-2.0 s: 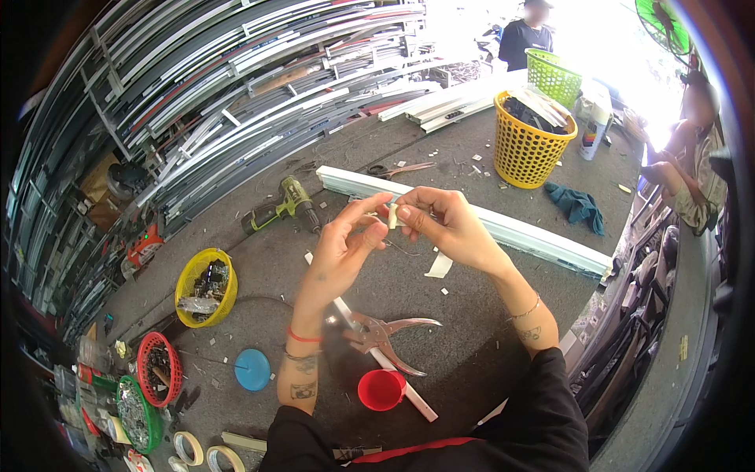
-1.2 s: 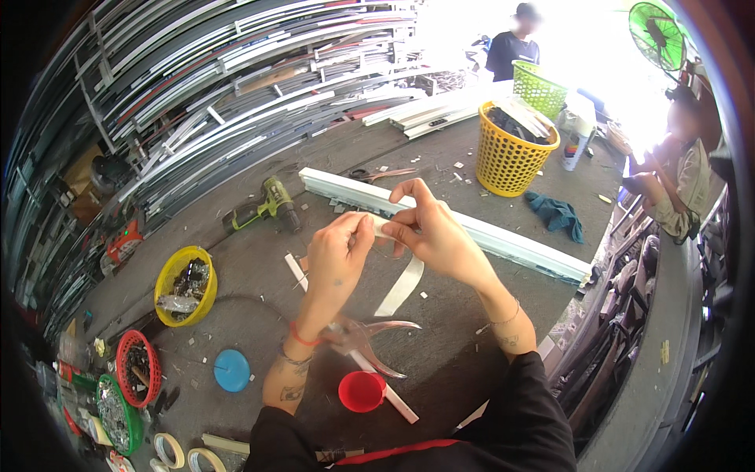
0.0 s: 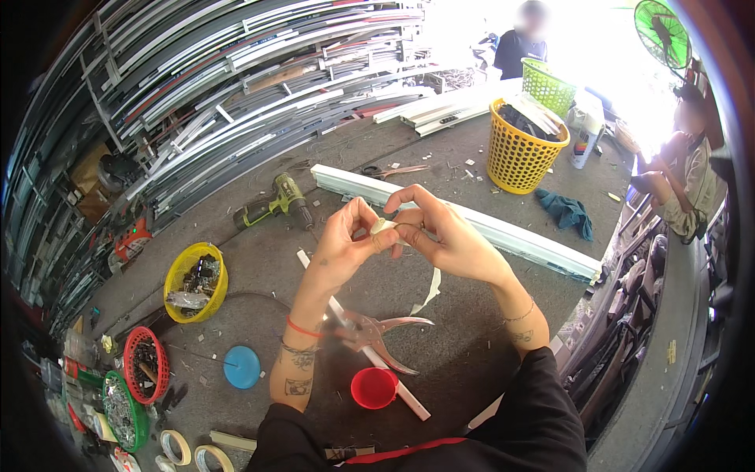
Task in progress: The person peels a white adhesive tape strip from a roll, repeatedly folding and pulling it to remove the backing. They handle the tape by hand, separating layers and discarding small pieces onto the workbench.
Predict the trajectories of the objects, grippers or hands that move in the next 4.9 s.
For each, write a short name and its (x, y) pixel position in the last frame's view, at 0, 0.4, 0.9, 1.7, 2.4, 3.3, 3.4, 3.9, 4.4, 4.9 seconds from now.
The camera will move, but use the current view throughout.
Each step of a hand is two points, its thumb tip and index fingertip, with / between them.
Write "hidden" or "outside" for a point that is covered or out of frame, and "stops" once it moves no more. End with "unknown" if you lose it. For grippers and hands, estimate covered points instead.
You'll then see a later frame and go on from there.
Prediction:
cream-white adhesive tape strip: (382, 227) (397, 216) (397, 221) (406, 232) (398, 213) (399, 218) (399, 218) (403, 221) (422, 211) (420, 227)
left hand: (396, 232)/(376, 227) (381, 212)/(365, 182) (393, 224)/(398, 210) (396, 223)/(401, 225) (348, 207)/(359, 209) (364, 209)/(352, 218) (366, 211)/(350, 221) (378, 238)/(346, 205) (377, 227)/(350, 172) (430, 253)/(411, 211)
right hand: (399, 233)/(392, 211) (407, 218)/(402, 193) (402, 231)/(398, 210) (427, 238)/(402, 203) (435, 209)/(420, 200) (430, 220)/(418, 213) (429, 220)/(416, 213) (431, 216)/(420, 211) (438, 199)/(435, 197) (438, 203)/(437, 198)

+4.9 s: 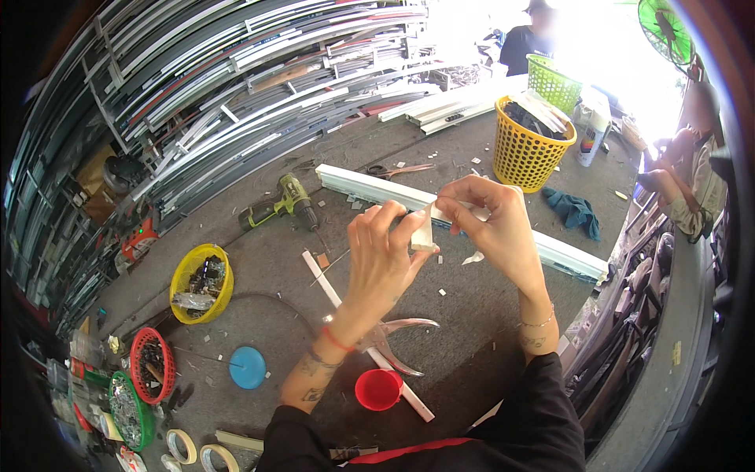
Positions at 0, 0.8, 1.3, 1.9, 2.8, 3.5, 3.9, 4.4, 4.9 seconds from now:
cream-white adhesive tape strip: (425, 229) (416, 205) (402, 210) (403, 216) (394, 214) (401, 206) (393, 218) (367, 224) (261, 217)
left hand: (435, 254)/(415, 213) (383, 210)/(390, 194) (365, 203)/(374, 192) (379, 215)/(375, 201) (375, 210)/(376, 209) (389, 229)/(371, 187) (384, 222)/(388, 213) (340, 210)/(346, 217) (183, 222)/(198, 200)
right hand: (442, 205)/(442, 200) (440, 207)/(441, 203) (431, 214)/(429, 207) (429, 219)/(429, 215) (422, 217)/(420, 215) (418, 208)/(419, 203) (411, 221)/(413, 213) (394, 244)/(389, 225) (611, 424)/(630, 408)

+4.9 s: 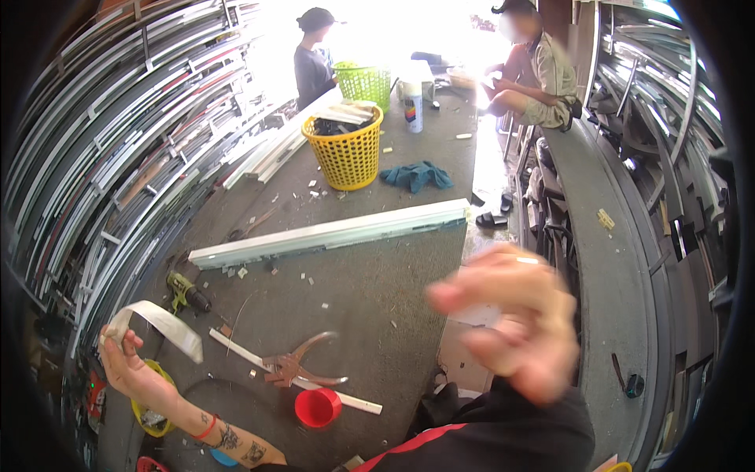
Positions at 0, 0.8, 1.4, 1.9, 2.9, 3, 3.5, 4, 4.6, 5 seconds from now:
cream-white adhesive tape strip: (153, 314) (232, 272) (207, 291) (203, 301) (220, 262) (211, 277) (196, 296) (192, 288) (184, 293) (183, 291)
left hand: (106, 339)/(108, 320) (201, 301)/(199, 293) (202, 308)/(197, 297) (202, 306)/(198, 294) (211, 311)/(173, 272) (228, 310)/(186, 271) (181, 301)/(176, 287) (190, 304)/(189, 282) (164, 294)/(177, 291) (170, 289)/(173, 296)
right hand: (463, 336)/(445, 315) (575, 462)/outside (210, 270)/(211, 258) (224, 328)/(206, 290) (223, 275)/(234, 262) (217, 285)/(225, 268) (210, 286)/(221, 276) (207, 284)/(221, 269) (207, 294)/(211, 281) (201, 287)/(203, 281)

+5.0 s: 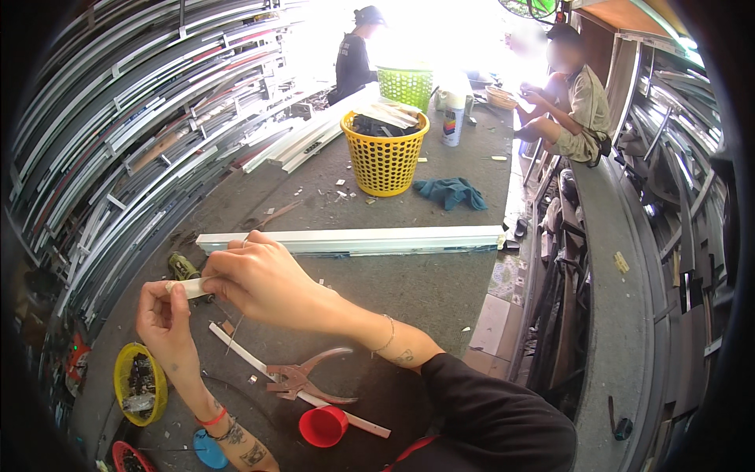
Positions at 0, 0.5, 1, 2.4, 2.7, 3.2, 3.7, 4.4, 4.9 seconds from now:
cream-white adhesive tape strip: (191, 288) (191, 285) (232, 264) (239, 272) (231, 270) (230, 267) (227, 278) (218, 271) (218, 272)
left hand: (175, 283)/(178, 291) (196, 278)/(190, 281) (193, 270)/(219, 266) (222, 268)/(235, 269) (216, 263)/(224, 266) (215, 267)/(217, 275) (196, 311)/(218, 261) (211, 274)/(222, 267) (203, 270)/(208, 265)
right hand: (213, 288)/(217, 281) (215, 293)/(217, 282) (233, 274)/(241, 260) (245, 276)/(241, 264) (237, 274)/(243, 266) (224, 279)/(223, 270) (222, 290)/(223, 283) (221, 278)/(219, 266) (223, 280)/(215, 267)

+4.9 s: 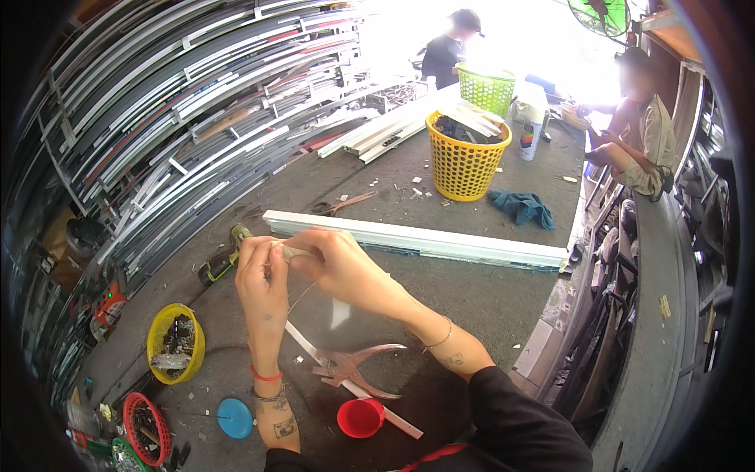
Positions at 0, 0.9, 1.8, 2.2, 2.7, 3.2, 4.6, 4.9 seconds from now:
cream-white adhesive tape strip: (293, 251) (289, 247) (283, 259) (291, 240) (283, 257) (279, 253) (311, 250) (291, 250)
left hand: (277, 247)/(281, 242) (279, 248)/(275, 247) (293, 266)/(268, 255) (300, 268)/(279, 226) (272, 261)/(275, 242) (278, 265)/(283, 245) (279, 251)/(285, 245) (275, 251)/(284, 245)
right hand: (297, 260)/(289, 246) (301, 243)/(296, 190) (281, 273)/(284, 254) (293, 249)/(302, 237) (289, 258)/(291, 243) (288, 259)/(280, 221) (309, 222)/(310, 198) (303, 250)/(299, 237)

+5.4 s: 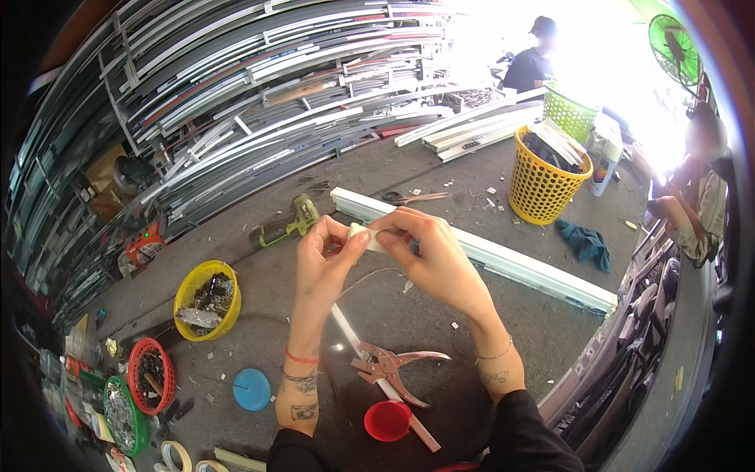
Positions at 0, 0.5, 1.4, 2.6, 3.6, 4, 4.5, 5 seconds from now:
cream-white adhesive tape strip: (369, 238) (365, 261) (365, 233) (370, 229) (403, 218) (381, 230) (376, 233) (371, 241)
left hand: (364, 233)/(352, 243) (388, 282)/(355, 248) (354, 232)/(362, 225) (352, 227)/(354, 225) (359, 248)/(355, 210) (363, 238)/(376, 226) (360, 229)/(368, 232) (372, 236)/(362, 246)
right hand: (385, 240)/(375, 230) (379, 254)/(378, 248) (395, 241)/(390, 170) (388, 233)/(379, 223) (391, 219)/(392, 220) (377, 233)/(377, 231) (383, 239)/(374, 236) (382, 251)/(380, 235)

